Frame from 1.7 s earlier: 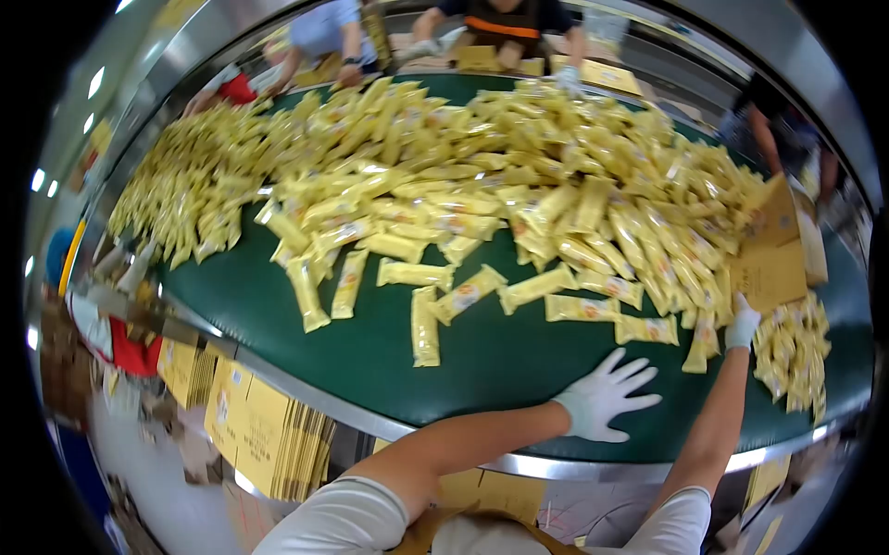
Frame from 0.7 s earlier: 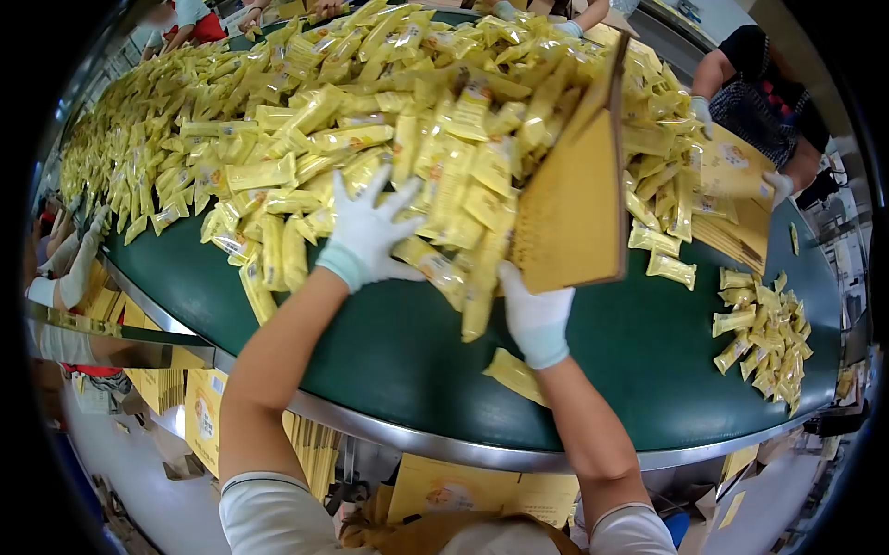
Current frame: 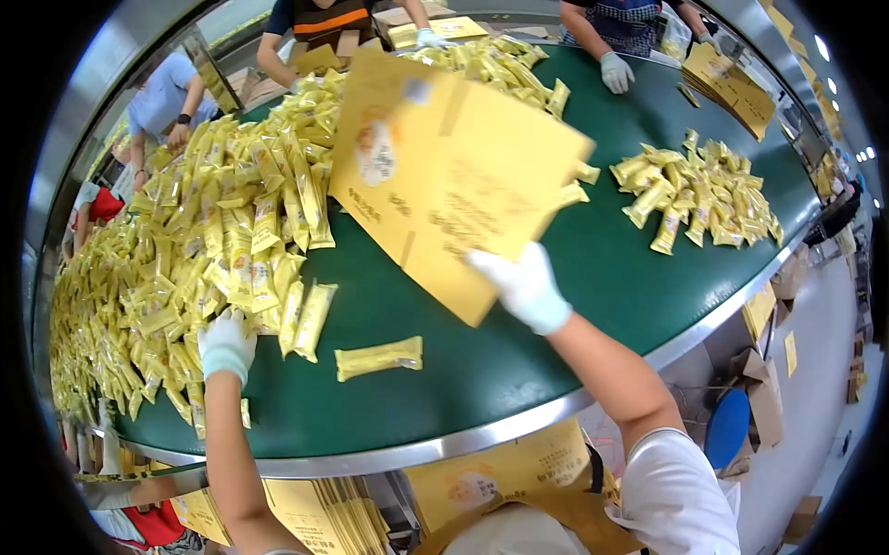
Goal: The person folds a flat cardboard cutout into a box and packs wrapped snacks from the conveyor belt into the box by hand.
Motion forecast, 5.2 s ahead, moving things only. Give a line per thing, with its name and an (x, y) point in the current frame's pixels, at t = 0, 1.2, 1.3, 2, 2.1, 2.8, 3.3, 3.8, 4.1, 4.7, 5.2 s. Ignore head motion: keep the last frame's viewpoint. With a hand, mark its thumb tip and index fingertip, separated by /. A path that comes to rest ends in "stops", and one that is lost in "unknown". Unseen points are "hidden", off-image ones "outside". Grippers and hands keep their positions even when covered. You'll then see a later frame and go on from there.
flat yellow cardboard cutout: (451, 180) (766, 221) (760, 216) (559, 134) (553, 142) (552, 452) (490, 495) (485, 488) (470, 495) stops
bundle of flat yellow cartons: (299, 516) (299, 516) (299, 516) (299, 516) (299, 516) (299, 516) (299, 516) (299, 516) (299, 516) (270, 526) (261, 533)
left hand: (252, 334)/(240, 318) (605, 407)/(606, 354) (607, 406)/(608, 352) (616, 406)/(618, 353) (625, 400)/(625, 349) (361, 491)/(364, 476) (422, 515)/(395, 493) (423, 522)/(401, 502) outside outside/(253, 542) outside/(251, 543)
right hand: (472, 255)/(465, 235) (744, 246)/(751, 236) (737, 241)/(741, 231) (545, 234)/(566, 187) (536, 251)/(565, 197) (634, 463)/(622, 436) (578, 462)/(567, 448) (574, 458)/(567, 447) (584, 453)/(591, 433) (552, 467)/(566, 435) (540, 481)/(549, 449)

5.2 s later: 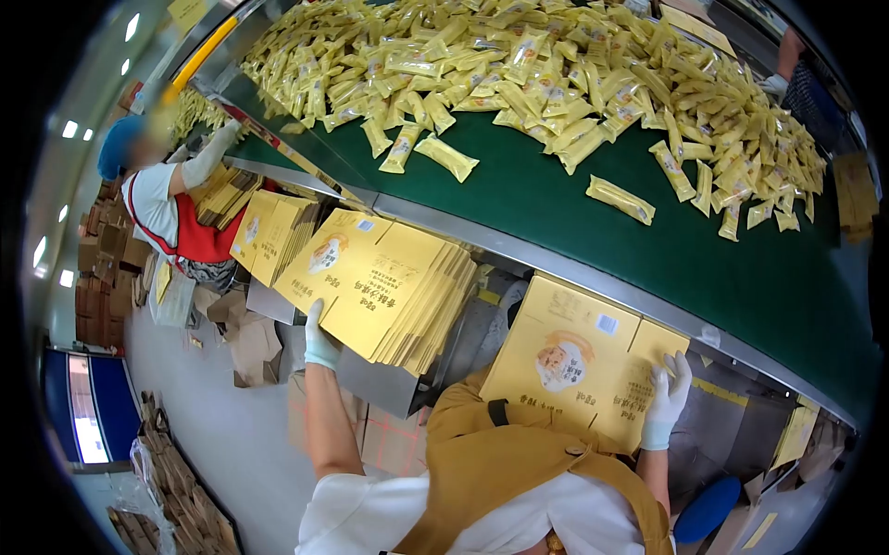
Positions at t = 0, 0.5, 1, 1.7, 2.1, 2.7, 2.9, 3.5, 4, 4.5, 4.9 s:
bundle of flat yellow cartons: (364, 282) (360, 298) (531, 249) (589, 385) (574, 392) (571, 381) (569, 380) (574, 361) (576, 362) (558, 345) (558, 345)
left hand: (318, 300)/(333, 290) (328, 344)/(333, 322) (440, 367)/(469, 321) (524, 346)/(528, 326) (512, 355)/(515, 342) (537, 315)/(535, 313) (534, 315)/(526, 311) (534, 304)/(518, 290) (550, 310)/(501, 262) (592, 377)/(617, 331) (587, 369)/(613, 330)
right hand: (663, 372)/(679, 354) (620, 384)/(627, 365) (597, 390)/(611, 340) (673, 386)/(663, 368) (654, 392)/(647, 381) (658, 347)/(647, 353) (656, 348)/(647, 352) (652, 339)/(646, 351) (650, 346)/(651, 349) (652, 337)/(641, 336) (651, 330)/(637, 330)

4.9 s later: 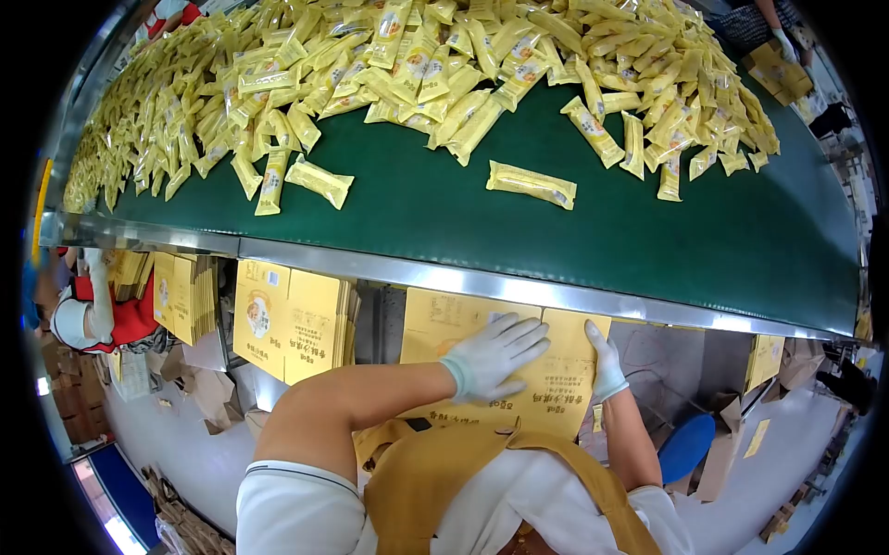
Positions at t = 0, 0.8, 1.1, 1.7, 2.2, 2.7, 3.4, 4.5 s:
yellow folding cardboard box: hidden (492, 367) (490, 376) (538, 467) (555, 482) (544, 487) (538, 474) (436, 460)
left hand: (522, 386)/(543, 340) (422, 326)/(398, 303) (412, 334)/(391, 309) outside/(474, 551) (397, 551)/(467, 539) (425, 543)/(462, 542) outside/(433, 533) (393, 474)/(369, 467)
right hand: (588, 323)/(574, 319) (582, 358)/(600, 340) (589, 379)/(611, 348) (692, 417)/(690, 364) (662, 456)/(671, 412) (630, 445)/(648, 428) (618, 419)/(632, 404) (534, 470)/(543, 447)

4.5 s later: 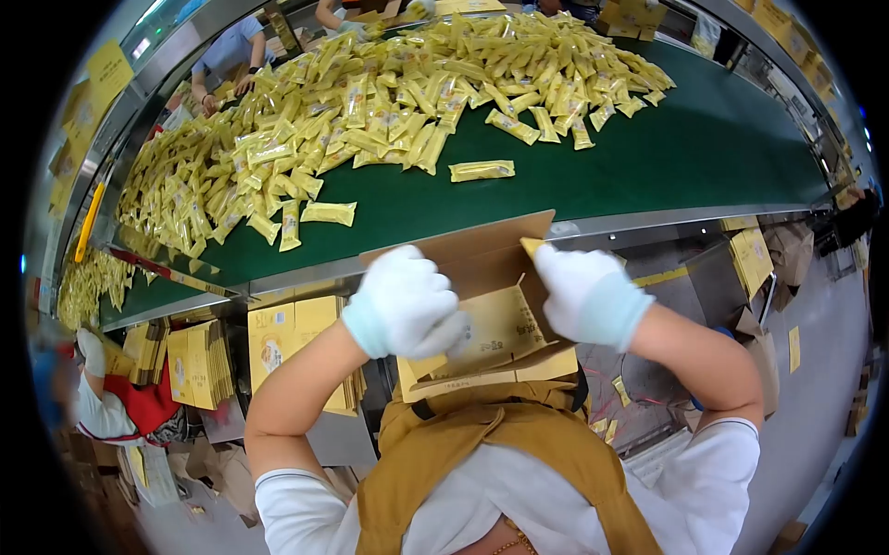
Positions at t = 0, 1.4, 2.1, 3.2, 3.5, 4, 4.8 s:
yellow folding cardboard box: (479, 305) (506, 297) (479, 317) (460, 326) stops
bunch of yellow wrapped snacks: hidden hidden hidden hidden hidden (526, 191) (489, 161)
left hand: (450, 319)/(429, 315) (426, 288)/(445, 256) (440, 307)/(413, 310) (378, 129)/(359, 115) (413, 136)/(388, 136) (403, 207)/(387, 175) (371, 225)/(390, 211)
right hand: (557, 293)/(553, 273) (553, 295)/(561, 263) (487, 304)/(494, 241) (490, 122)/(497, 104) (443, 138)/(452, 124) (533, 179)/(514, 156) (498, 178)/(500, 159)

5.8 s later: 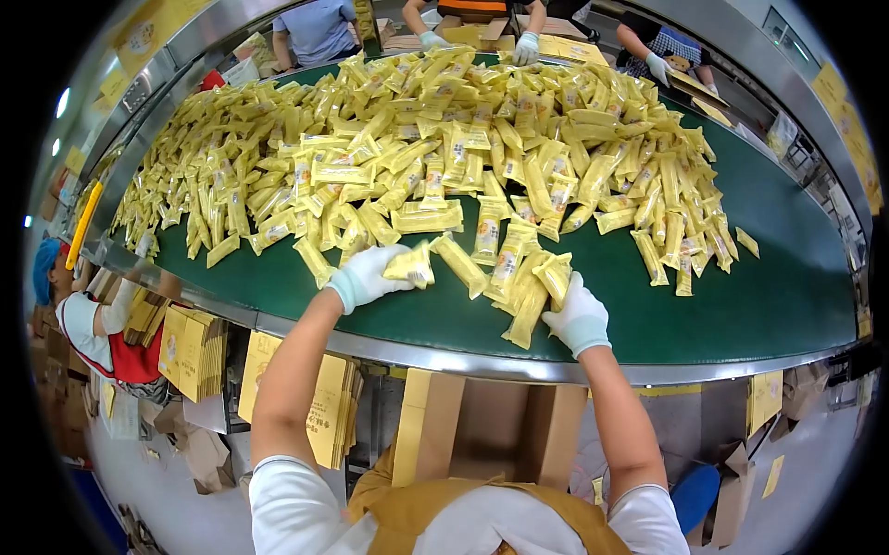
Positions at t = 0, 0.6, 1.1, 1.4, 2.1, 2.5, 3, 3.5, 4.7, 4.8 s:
bunch of yellow wrapped snacks: (406, 266) (444, 307) (435, 298) (398, 279) (424, 297) (424, 299) (380, 265) (427, 292) (475, 436) (465, 430)
bunch of yellow wrapped snacks: (556, 280) (580, 290) (580, 288) (579, 288) (589, 310) (539, 323) (539, 352) (578, 322) hidden hidden
left hand: (408, 285)/(406, 255) (436, 328)/(437, 293) (437, 324)/(420, 303) (382, 284)/(392, 264) (422, 334)/(417, 272) (428, 335)/(406, 266) (400, 286)/(359, 265) (434, 326)/(415, 258) (473, 456)/(486, 396) (463, 437)/(473, 387)
right hand: (552, 307)/(571, 287) (595, 310)/(595, 284) (588, 313)/(596, 287) (589, 312)/(596, 287) (581, 338)/(615, 287) (556, 351)/(546, 302) (552, 381)/(542, 334) (570, 353)/(595, 293) (433, 459)/(428, 438) (430, 459)/(428, 440)

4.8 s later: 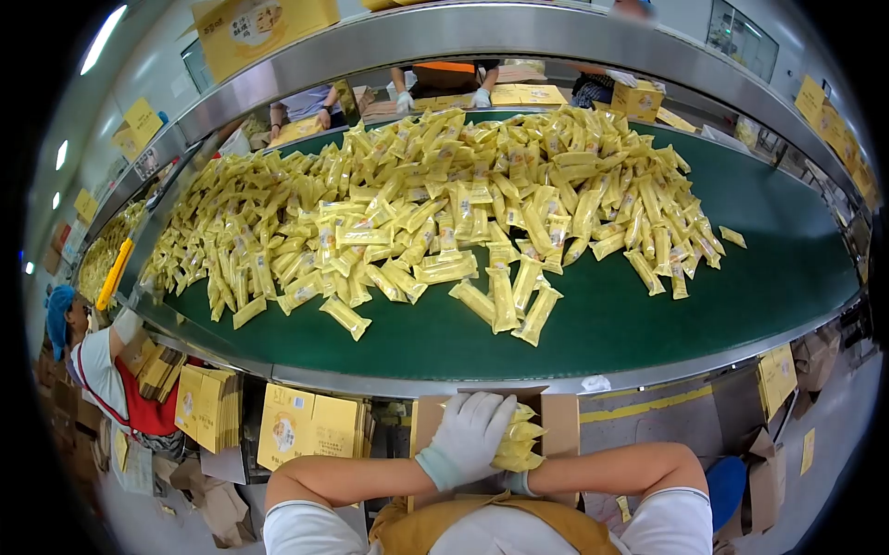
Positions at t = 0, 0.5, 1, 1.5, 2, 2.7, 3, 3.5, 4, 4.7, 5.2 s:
bunch of yellow wrapped snacks: (511, 437) (503, 422) (459, 410) stops
bunch of yellow wrapped snacks: hidden hidden hidden hidden (385, 319) (415, 323) (435, 287) (430, 305) (429, 327) (418, 293) (435, 338)
bunch of yellow wrapped snacks: hidden hidden hidden (485, 316) (548, 343) (583, 312) (520, 295) (552, 306) (539, 311) (506, 362) (482, 315)
left hand: (510, 444)/(514, 396) (497, 439)/(518, 408) (412, 314)/(415, 303) (420, 309)/(412, 283) (402, 339)/(392, 311) (421, 347)/(400, 332) (437, 304)/(420, 288) (415, 316)/(417, 295) (439, 353)/(420, 312) (438, 301)/(404, 280) (446, 372)/(436, 308)
right hand: (477, 481)/(471, 467) (473, 484)/(466, 468) (553, 317)/(543, 304) (473, 331)/(471, 291) (527, 356)/(533, 330) (579, 334)/(596, 316) (518, 312)/(537, 299) (559, 323)/(564, 301) (528, 336)/(556, 301) (512, 393)/(510, 342) (474, 339)/(501, 307)

